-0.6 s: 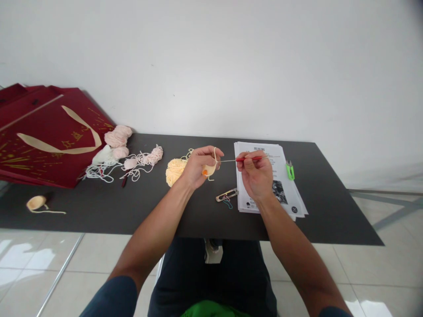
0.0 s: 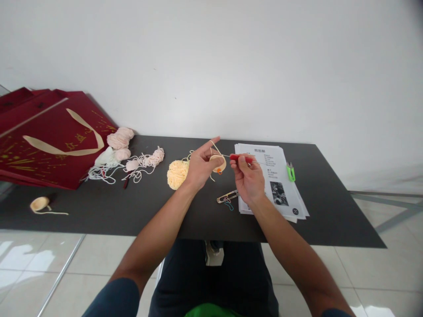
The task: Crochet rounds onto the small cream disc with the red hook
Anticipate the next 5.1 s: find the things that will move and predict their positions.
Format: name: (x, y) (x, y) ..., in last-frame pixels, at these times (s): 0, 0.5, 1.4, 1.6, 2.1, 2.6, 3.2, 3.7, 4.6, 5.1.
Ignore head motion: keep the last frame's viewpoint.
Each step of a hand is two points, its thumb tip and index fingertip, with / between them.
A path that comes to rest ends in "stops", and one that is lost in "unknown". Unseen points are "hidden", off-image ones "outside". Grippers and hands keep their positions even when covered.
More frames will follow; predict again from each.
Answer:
red crochet hook: (241, 158) (244, 158) (252, 161) (249, 163) (244, 165) (244, 166) (239, 173) (249, 159) (256, 163) (247, 157)
left hand: (225, 159)/(221, 138) (223, 160)/(222, 141) (223, 157)/(218, 142) (223, 156)/(215, 144) (220, 155)/(212, 145) (221, 153)/(213, 146) (222, 152)/(213, 141) (227, 161)/(222, 143) (222, 161)/(221, 143) (226, 161)/(225, 154)
right hand: (241, 155)/(240, 156) (242, 156)/(242, 158) (248, 158)/(249, 160) (244, 160)/(246, 161) (239, 164)/(241, 162) (239, 165)/(242, 163) (229, 170)/(230, 166) (245, 158)/(248, 157) (249, 161)/(254, 161) (245, 155)/(245, 157)

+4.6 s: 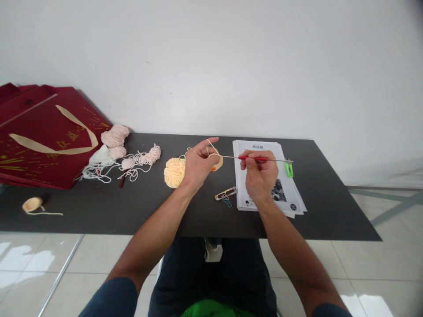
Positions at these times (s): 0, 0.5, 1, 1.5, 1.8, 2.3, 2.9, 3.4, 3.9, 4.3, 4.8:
small cream crochet disc: (217, 162) (220, 162) (220, 162) (217, 160) (219, 162) (218, 163) (209, 166) (212, 167) (208, 168) stops
red crochet hook: (253, 158) (244, 153) (242, 155) (238, 166) (243, 156) (247, 155) (247, 158) stops
left hand: (220, 158)/(218, 139) (224, 157)/(222, 150) (223, 155)/(217, 136) (222, 150)/(217, 137) (226, 156)/(220, 139) (224, 158)/(220, 140) (216, 161)/(222, 143) (219, 162)/(222, 138) (214, 162)/(222, 143) (211, 165)/(224, 153) (216, 163)/(224, 151)
right hand: (246, 157)/(252, 157) (242, 151)/(243, 153) (239, 154)/(241, 152) (228, 164)/(230, 157) (240, 155)/(242, 153) (243, 155)/(247, 154) (243, 156)/(247, 156) stops

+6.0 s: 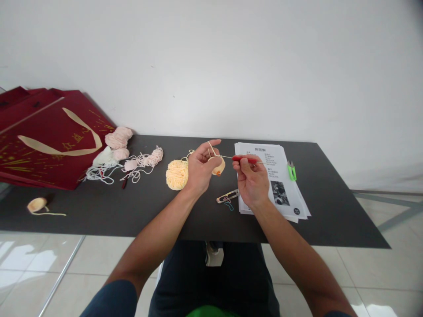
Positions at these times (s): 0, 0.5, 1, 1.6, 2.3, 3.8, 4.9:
red crochet hook: (245, 159) (248, 160) (252, 162) (245, 158) (247, 160) (240, 173) (251, 164)
left hand: (223, 160)/(219, 141) (224, 161)/(220, 142) (220, 166)/(226, 146) (224, 163)/(224, 153) (225, 160)/(222, 141) (220, 152)/(212, 142) (221, 158)/(220, 141)
right hand: (243, 158)/(244, 158) (244, 159)/(248, 159) (249, 162)/(252, 161) (244, 157)/(245, 158) (245, 157)/(247, 158) (231, 171)/(232, 166) (244, 163)/(249, 163)

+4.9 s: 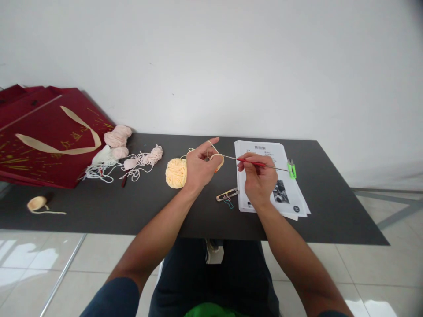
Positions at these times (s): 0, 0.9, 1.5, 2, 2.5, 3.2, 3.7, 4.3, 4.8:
small cream crochet disc: (218, 162) (213, 169) (222, 163) (221, 162) (219, 161) (217, 163) (211, 166) (209, 169) (220, 162)
red crochet hook: (251, 162) (253, 162) (247, 156) (246, 158) (240, 160) (250, 155) (250, 159) (249, 160) (245, 156)
left hand: (220, 156)/(219, 139) (218, 163)/(224, 148) (225, 158)/(223, 149) (226, 154)/(220, 138) (224, 152)/(221, 141) (224, 157)/(223, 141) (218, 162)/(225, 148) (215, 164)/(226, 155) (228, 159)/(228, 153)
right hand: (244, 160)/(249, 160) (249, 161)/(254, 161) (244, 153)/(245, 154) (243, 155)/(244, 155) (236, 160)/(237, 156) (247, 155)/(251, 155) (246, 159)/(250, 159) (246, 159)/(250, 159) (245, 154)/(246, 155)

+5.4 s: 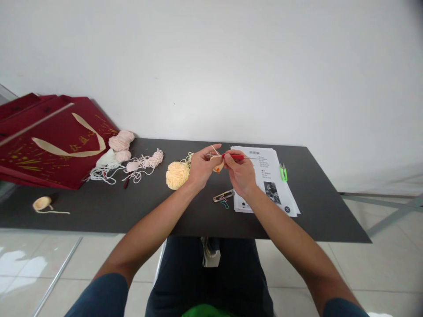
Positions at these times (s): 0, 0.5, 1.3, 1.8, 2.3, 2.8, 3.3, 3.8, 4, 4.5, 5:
small cream crochet disc: (218, 164) (216, 166) (214, 167) (214, 167) (213, 166) (211, 163) (214, 162) (216, 167) (211, 167) (208, 168) (213, 166)
red crochet hook: (233, 156) (232, 159) (237, 160) (239, 161) (238, 163) (233, 170) (231, 173) (237, 161) (236, 163) (239, 161) (233, 159)
left hand: (225, 158)/(222, 146) (222, 161)/(217, 148) (216, 162)/(213, 150) (215, 161)/(212, 150) (213, 159)/(209, 150) (210, 158)/(206, 150) (215, 157)/(208, 149) (217, 162)/(214, 149) (214, 161)/(211, 149) (213, 162)/(212, 150) (217, 163)/(215, 154)
right hand: (225, 154)/(228, 154) (226, 155)/(228, 157) (231, 157)/(234, 159) (229, 161)/(236, 160) (227, 163)/(234, 162) (222, 167)/(225, 166) (219, 170)/(219, 165) (226, 161)/(231, 159) (225, 162)/(230, 163) (230, 160)/(237, 161) (228, 157)/(231, 158)

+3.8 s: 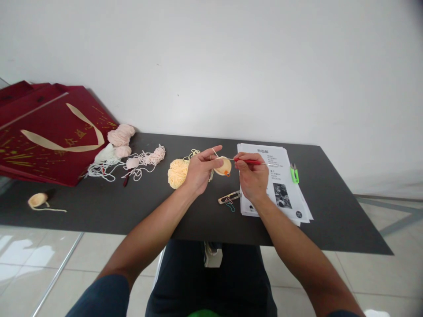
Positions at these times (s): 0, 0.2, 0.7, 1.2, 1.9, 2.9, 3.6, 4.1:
small cream crochet disc: (223, 166) (217, 167) (215, 168) (220, 166) (218, 166) (213, 167) (207, 171) (214, 167)
red crochet hook: (247, 161) (247, 163) (251, 161) (243, 158) (237, 173) (247, 158) stops
left hand: (226, 162)/(221, 147) (221, 160)/(218, 146) (220, 162)/(220, 147) (224, 162)/(222, 153) (222, 156)/(217, 143) (220, 160)/(218, 144) (214, 166)/(222, 156) (222, 162)/(222, 148)
right hand: (235, 161)/(240, 159) (235, 162)/(240, 163) (240, 160)/(247, 161) (238, 157)/(240, 157) (228, 170)/(229, 165) (242, 158)/(245, 158) (239, 164)/(243, 163) (240, 160)/(243, 160)

